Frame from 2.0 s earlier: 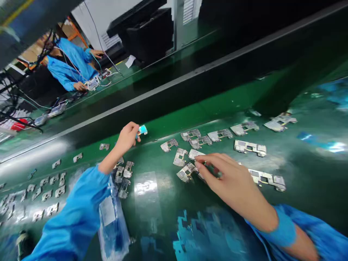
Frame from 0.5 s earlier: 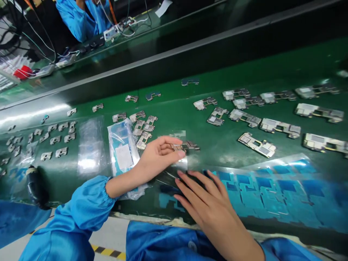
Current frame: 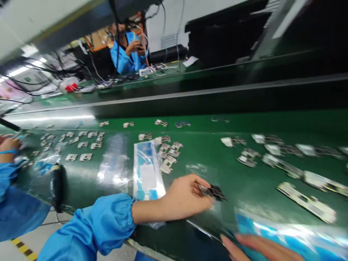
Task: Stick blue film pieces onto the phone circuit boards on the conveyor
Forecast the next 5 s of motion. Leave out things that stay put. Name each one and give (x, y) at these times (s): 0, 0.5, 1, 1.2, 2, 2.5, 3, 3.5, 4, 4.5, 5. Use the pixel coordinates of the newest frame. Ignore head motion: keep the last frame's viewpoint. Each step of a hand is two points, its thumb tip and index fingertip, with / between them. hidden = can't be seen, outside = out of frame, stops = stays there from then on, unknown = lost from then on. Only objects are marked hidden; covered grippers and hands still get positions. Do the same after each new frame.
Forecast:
phone circuit board: (212, 192) (210, 176) (218, 181) (217, 181) (216, 182) (217, 181) (217, 181) (218, 181) (222, 185) (223, 186) (223, 181)
left hand: (216, 207)/(209, 191) (217, 185)/(205, 168) (222, 197)/(211, 174) (223, 198)/(211, 175) (224, 199)/(214, 176) (222, 199)/(212, 175) (223, 200)/(213, 177) (203, 182)/(210, 176) (204, 186)/(211, 182) (207, 185)/(212, 182) (209, 180)/(212, 177)

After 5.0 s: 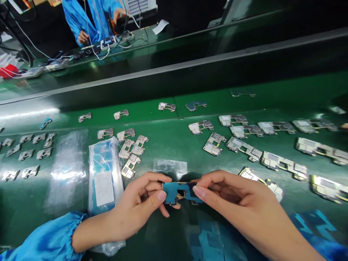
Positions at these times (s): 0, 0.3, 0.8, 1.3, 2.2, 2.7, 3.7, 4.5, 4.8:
blue film piece: (181, 192) (184, 190) (187, 195) (186, 195) (183, 196) (183, 196) (178, 193) (183, 194) (182, 193)
left hand: (166, 192)/(171, 184) (169, 193)/(172, 180) (169, 197)/(177, 184) (166, 194)/(176, 186) (166, 192)/(174, 188) (169, 194)/(173, 190) (171, 191)/(170, 186) (164, 187)/(171, 184) (161, 184)/(172, 184)
right hand: (192, 187)/(196, 194) (194, 187)/(199, 189) (199, 192)/(203, 191) (200, 197)/(203, 192) (194, 189)/(198, 192) (191, 189)/(196, 196) (197, 192)/(193, 198) (196, 187)/(197, 194) (196, 188)/(196, 195)

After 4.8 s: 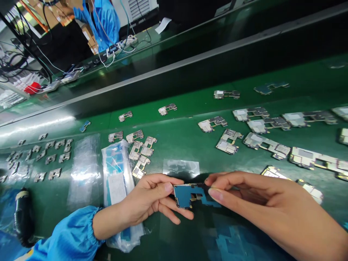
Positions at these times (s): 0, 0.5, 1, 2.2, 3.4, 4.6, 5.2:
phone circuit board: (190, 194) (189, 194) (191, 194) (184, 195) stops
blue film piece: (194, 194) (194, 195) (194, 195) (197, 180) (183, 191) stops
left hand: (171, 185)/(182, 185) (172, 186)/(183, 185) (174, 191)/(182, 185) (191, 209)/(176, 187) (174, 210)/(178, 201) (180, 205)/(178, 197) (181, 206)/(178, 198)
right hand: (208, 189)/(210, 196) (206, 188)/(212, 195) (206, 188)/(206, 193) (210, 176)/(209, 174) (195, 195)/(191, 190) (205, 204)/(194, 197) (206, 201)/(193, 196)

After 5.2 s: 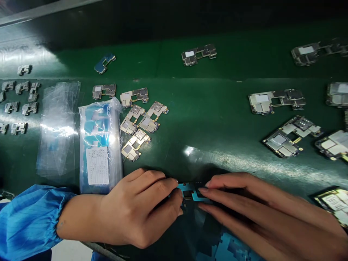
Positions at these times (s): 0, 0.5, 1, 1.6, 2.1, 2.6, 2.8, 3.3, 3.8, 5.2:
phone circuit board: (186, 193) (186, 193) (187, 192) (188, 192) (191, 194) (195, 199) (199, 198) (202, 196) (198, 194) (202, 195)
blue film piece: (188, 188) (188, 189) (189, 188) (190, 188) (194, 190) (199, 195) (201, 195) (205, 195) (201, 192) (202, 191)
left hand: (179, 206)/(178, 197) (179, 207)/(179, 196) (179, 204)/(179, 195) (179, 205)/(179, 195) (180, 208)/(179, 195) (181, 209)/(186, 200) (176, 205)/(199, 198) (170, 200)/(198, 196) (176, 205)/(196, 196) (180, 201)/(204, 194)
right hand: (218, 212)/(200, 198) (224, 209)/(210, 189) (230, 210)/(211, 195) (227, 214)/(208, 194) (214, 206)/(200, 196) (216, 201)/(201, 193) (218, 203)/(201, 192) (223, 201)/(207, 189) (215, 191)/(223, 216) (210, 187)/(228, 213)

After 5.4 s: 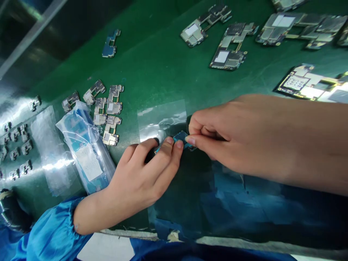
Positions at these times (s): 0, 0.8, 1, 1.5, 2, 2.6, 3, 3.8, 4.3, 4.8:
phone circuit board: (176, 144) (170, 144) (172, 148) (136, 85) outside outside outside hidden hidden hidden
blue film piece: (177, 141) (173, 141) (174, 144) (134, 88) outside outside outside hidden hidden hidden
phone circuit board: (174, 11) (174, 11) (174, 11) (174, 11) (210, 0) (156, 116) (162, 151) (187, 158) (177, 150) (181, 160)
left hand: (165, 161)/(179, 144) (164, 165)/(173, 152) (166, 170)/(167, 160) (133, 102)/(132, 80) outside (159, 107)/(159, 36) (146, 184)/(150, 166) (161, 197)/(172, 183) (157, 188)/(153, 160) (145, 189)/(140, 180)

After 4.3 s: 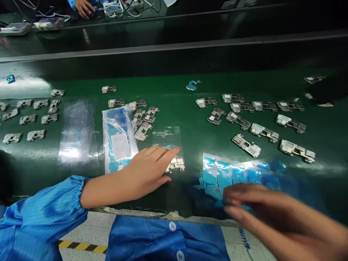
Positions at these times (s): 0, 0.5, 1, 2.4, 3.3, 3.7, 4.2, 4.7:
blue film piece: hidden (178, 155) (176, 158) (176, 159) (175, 159) stops
left hand: (169, 175)/(177, 152) (168, 168)/(170, 159) (167, 170)/(171, 164) (166, 170)/(170, 163) (165, 170)/(169, 164) (164, 170)/(168, 164) stops

